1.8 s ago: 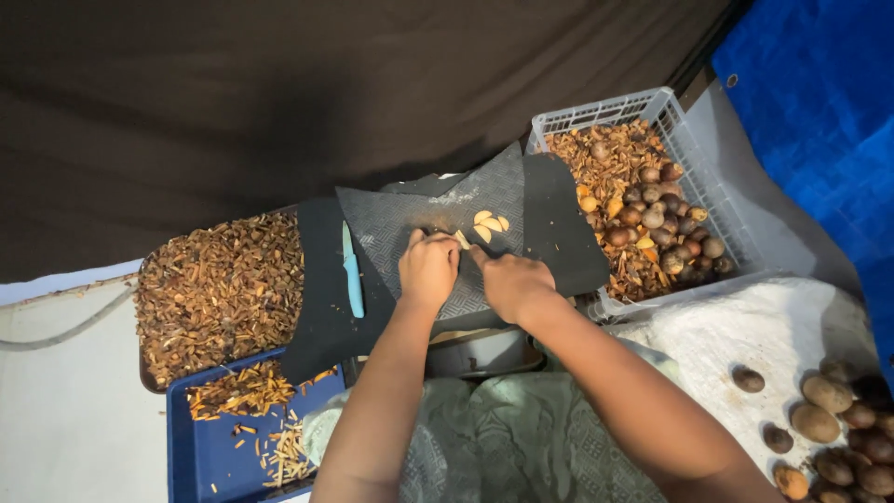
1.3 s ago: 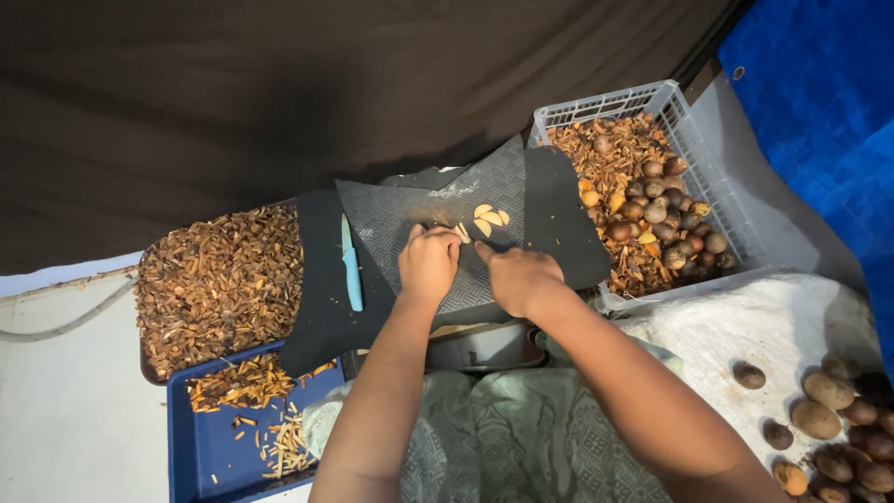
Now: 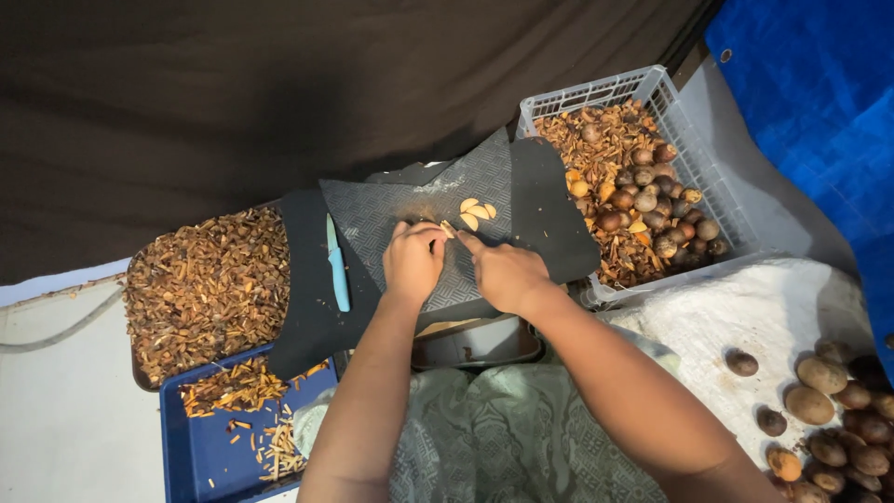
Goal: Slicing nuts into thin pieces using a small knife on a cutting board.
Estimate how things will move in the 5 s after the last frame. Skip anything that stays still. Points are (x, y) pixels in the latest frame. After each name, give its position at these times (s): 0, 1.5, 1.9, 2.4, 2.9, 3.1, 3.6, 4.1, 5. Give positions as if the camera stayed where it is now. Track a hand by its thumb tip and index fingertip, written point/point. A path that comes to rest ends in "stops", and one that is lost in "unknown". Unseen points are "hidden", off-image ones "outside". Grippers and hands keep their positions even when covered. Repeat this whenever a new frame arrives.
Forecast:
green-handled knife: (458, 235) (457, 240) (460, 241) (465, 248) (470, 239) (480, 234) (489, 235) (490, 225) (503, 215)
left hand: (443, 244)/(446, 239) (444, 244)/(449, 244) (443, 243)/(449, 243) (444, 242)/(445, 240) (444, 237)/(446, 235) (441, 241)/(449, 232) (440, 243)/(443, 235) (440, 242)/(444, 233) (250, 427)/(243, 433)
right hand: (481, 259)/(465, 238) (486, 264)/(465, 244) (492, 270)/(469, 247) (497, 279)/(476, 253) (493, 269)/(481, 246) (498, 261)/(487, 240) (504, 252)/(489, 229) (503, 245)/(493, 224) (514, 232)/(507, 212)

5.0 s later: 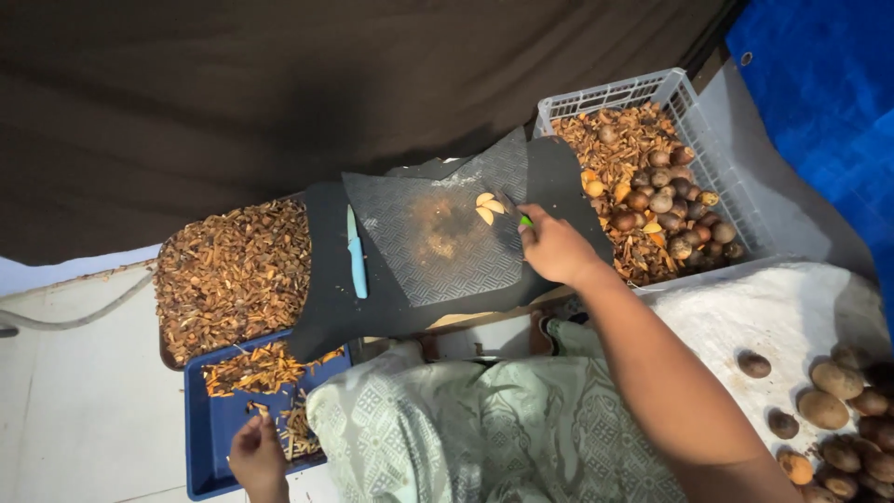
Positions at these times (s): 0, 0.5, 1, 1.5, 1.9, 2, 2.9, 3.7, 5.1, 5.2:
green-handled knife: (518, 214) (517, 212) (521, 213) (517, 221) (484, 238) (476, 237) (466, 237) stops
pale nut slices: (486, 214) (486, 214) (488, 207) (470, 217) (457, 223) stops
left hand: (266, 416)/(260, 422) (367, 257)/(368, 249) (496, 238)/(493, 217) (475, 235)/(475, 230) (450, 239)/(447, 228) (451, 242)/(447, 231) (454, 247)/(456, 241) stops
right hand: (529, 231)/(522, 212) (524, 233)/(517, 215) (525, 232)/(519, 217) (522, 239)/(517, 225) (498, 261)/(490, 237) (492, 261)/(482, 238) (488, 261)/(476, 240) (498, 267)/(481, 243) (488, 261)/(479, 238) (488, 261)/(479, 239)

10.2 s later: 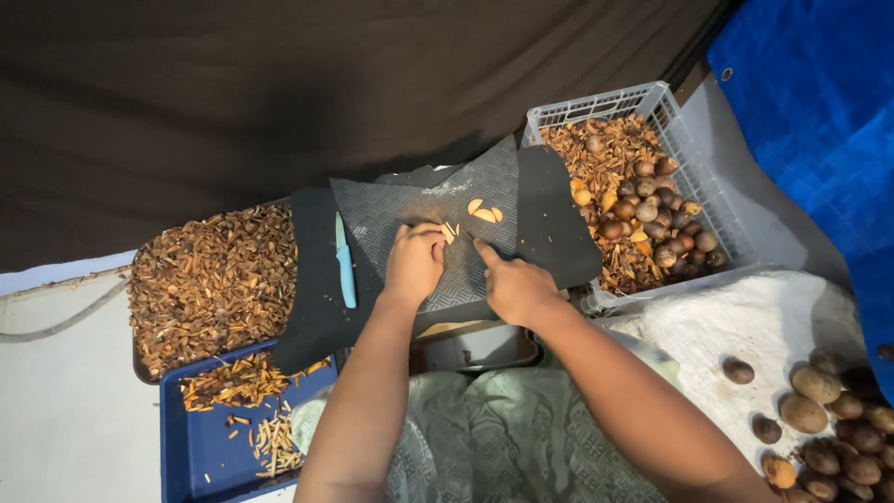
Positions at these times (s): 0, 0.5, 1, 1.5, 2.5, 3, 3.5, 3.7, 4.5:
green-handled knife: (475, 240) (485, 227) (490, 239) (489, 241) (492, 241) (500, 230) (508, 222) (506, 222) (515, 218)
pale nut slices: (448, 232) (450, 237) (452, 241) (454, 241) (447, 239) (391, 212) hidden hidden hidden
left hand: (441, 247)/(445, 242) (437, 243)/(450, 228) (445, 246)/(445, 242) (448, 246)/(445, 247) (440, 251)/(439, 246) (388, 235)/(382, 235) (252, 415)/(246, 419) (253, 390)/(245, 410) (455, 234)/(469, 209)
right hand: (490, 270)/(483, 250) (500, 258)/(489, 232) (497, 259)/(494, 231) (492, 265)/(495, 232) (493, 265)/(497, 231) (497, 254)/(502, 219) (506, 242)/(520, 226) (507, 242)/(519, 226) (507, 237)/(526, 218)

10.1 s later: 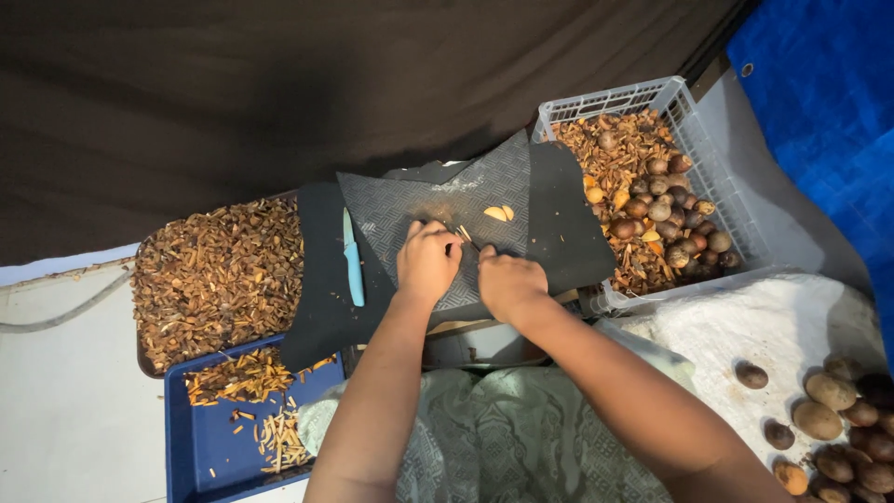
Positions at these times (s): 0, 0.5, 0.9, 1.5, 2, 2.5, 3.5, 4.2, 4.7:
green-handled knife: (475, 246) (473, 245) (476, 245) (480, 247) (500, 234) (496, 235) (500, 228) (507, 219) (520, 215)
pale nut slice: (462, 235) (463, 233) (462, 232) (461, 234) (459, 238) (459, 235) (298, 257) hidden hidden
left hand: (456, 247)/(458, 246) (457, 249)/(459, 247) (455, 247)/(457, 246) (452, 246)/(452, 242) (450, 243)/(456, 237) (456, 244)/(452, 242) (296, 270)/(305, 262) (258, 355)/(262, 360) (462, 234)/(464, 231)
right hand: (496, 271)/(498, 264) (495, 269)/(494, 266) (494, 271)/(496, 258) (492, 270)/(502, 255) (504, 255)/(515, 251) (502, 257)/(512, 252) (507, 247)/(514, 245) (514, 239)/(521, 237) (522, 237)/(529, 231)

